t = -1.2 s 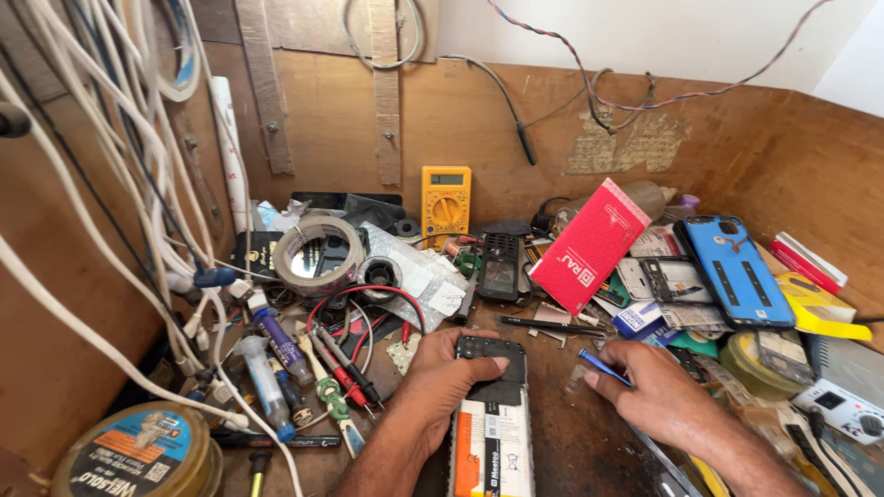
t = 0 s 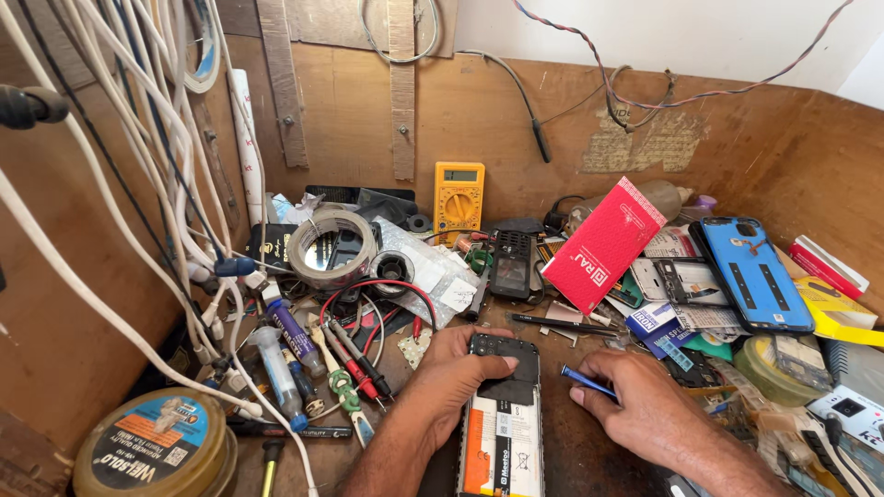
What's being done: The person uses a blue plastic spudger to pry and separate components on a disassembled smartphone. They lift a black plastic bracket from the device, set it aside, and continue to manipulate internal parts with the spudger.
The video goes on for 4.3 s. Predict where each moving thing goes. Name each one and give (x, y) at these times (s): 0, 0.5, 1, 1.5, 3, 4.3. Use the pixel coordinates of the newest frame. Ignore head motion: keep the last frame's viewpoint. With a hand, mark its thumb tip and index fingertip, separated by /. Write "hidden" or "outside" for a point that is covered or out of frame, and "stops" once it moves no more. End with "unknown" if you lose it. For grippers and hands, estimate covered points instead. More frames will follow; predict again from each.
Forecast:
disassembled smartphone: (501, 418) (511, 418) (521, 417) stops
blue spudger tool: (591, 384) (596, 347) (562, 353) (538, 345) (559, 307) (556, 338)
left hand: (513, 368)/(511, 337) (510, 375)/(505, 340) (521, 386)/(525, 352) (520, 387)/(531, 348) (523, 387)/(532, 353) (516, 381)/(532, 347)
right hand: (569, 394)/(582, 379) (583, 353)/(593, 358) (543, 364)/(547, 362) (521, 355)/(531, 349) (548, 324)/(546, 322) (559, 341)/(564, 312)

